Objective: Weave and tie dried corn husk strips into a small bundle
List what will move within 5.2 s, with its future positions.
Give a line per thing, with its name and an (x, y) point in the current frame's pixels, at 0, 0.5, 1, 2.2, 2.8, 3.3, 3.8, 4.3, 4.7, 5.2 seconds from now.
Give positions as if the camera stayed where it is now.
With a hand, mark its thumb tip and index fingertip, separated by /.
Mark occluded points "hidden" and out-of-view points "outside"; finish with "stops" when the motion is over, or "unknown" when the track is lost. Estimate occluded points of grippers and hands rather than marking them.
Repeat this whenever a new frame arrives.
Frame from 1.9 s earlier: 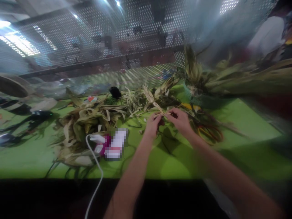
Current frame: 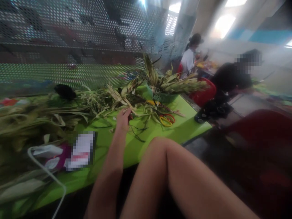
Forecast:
small corn husk strip bundle: (133, 113) (133, 111) (133, 112) (141, 111) (140, 110) (141, 112) (141, 112) (141, 110) (141, 110) (136, 110)
left hand: (132, 109)/(131, 109) (132, 109)/(131, 110) (132, 109)/(131, 110) (141, 113)/(141, 113) (139, 112)/(140, 113) (140, 115)/(142, 115) (139, 112)/(140, 113) (141, 113)/(142, 113) (139, 111)/(141, 110) (136, 111)/(136, 111)

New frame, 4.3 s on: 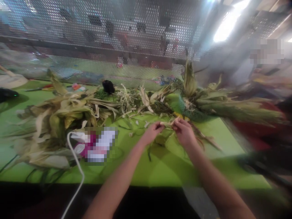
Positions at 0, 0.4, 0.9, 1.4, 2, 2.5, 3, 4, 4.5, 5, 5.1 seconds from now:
small corn husk strip bundle: (167, 125) (166, 125) (161, 123) (161, 124) (165, 125) (150, 120) (158, 132) (157, 122) stops
left hand: (165, 128)/(166, 127) (164, 126)/(166, 125) (161, 124)/(161, 124) (161, 125)/(160, 125) (164, 128)/(165, 127) (152, 123)/(153, 124) (160, 136)/(159, 136) (156, 120)/(155, 121) (158, 122)/(156, 124) stops
right hand: (174, 120)/(176, 123) (168, 125)/(169, 125) (164, 127)/(164, 125) (163, 128)/(164, 128) (167, 125)/(169, 124) (170, 124)/(170, 122) (155, 116)/(154, 116) (161, 124)/(162, 123) (160, 126)/(156, 127) (158, 125)/(158, 124) (158, 125)/(158, 124)

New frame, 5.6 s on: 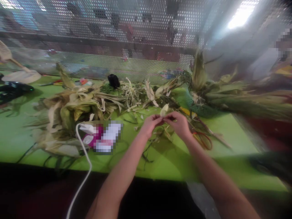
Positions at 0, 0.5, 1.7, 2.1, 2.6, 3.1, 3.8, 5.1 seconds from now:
small corn husk strip bundle: (164, 115) (162, 115) (163, 116) (164, 117) (165, 115) (163, 117) (166, 116) (158, 116)
left hand: (164, 118)/(163, 117) (164, 119)/(161, 118) (164, 121)/(163, 120) (164, 121)/(163, 120) (165, 119)/(164, 120) (163, 119)/(160, 119) (164, 119)/(163, 122) (156, 116)/(154, 118)
right hand: (165, 119)/(165, 118) (165, 120)/(163, 120) (165, 121)/(165, 119) (165, 121)/(165, 121) (166, 119)/(166, 119) (165, 119)/(163, 119) (167, 117)/(170, 110) (167, 119)/(164, 116)

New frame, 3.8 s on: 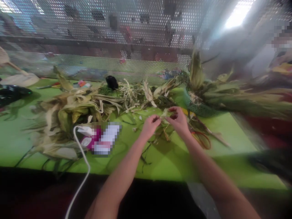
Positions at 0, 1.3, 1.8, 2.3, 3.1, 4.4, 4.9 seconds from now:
small corn husk strip bundle: (164, 116) (156, 116) (160, 118) (162, 116) (162, 116) (163, 117) (162, 118)
left hand: (162, 120)/(161, 122) (154, 117)/(152, 118) (159, 120)/(157, 121) (162, 119)/(162, 121) stops
right hand: (165, 117)/(168, 111) (165, 119)/(161, 117) (162, 119)/(160, 119) (163, 120)/(164, 120) stops

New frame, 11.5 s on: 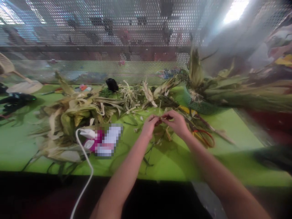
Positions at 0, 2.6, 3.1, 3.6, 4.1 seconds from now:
scissors with yellow and red handles: (202, 136) (205, 131) (187, 133) (178, 133) (180, 131)
right hand: (163, 119)/(162, 117) (205, 134)/(204, 125) (183, 139)/(182, 130) (172, 136)/(173, 131) (175, 133)/(176, 130)

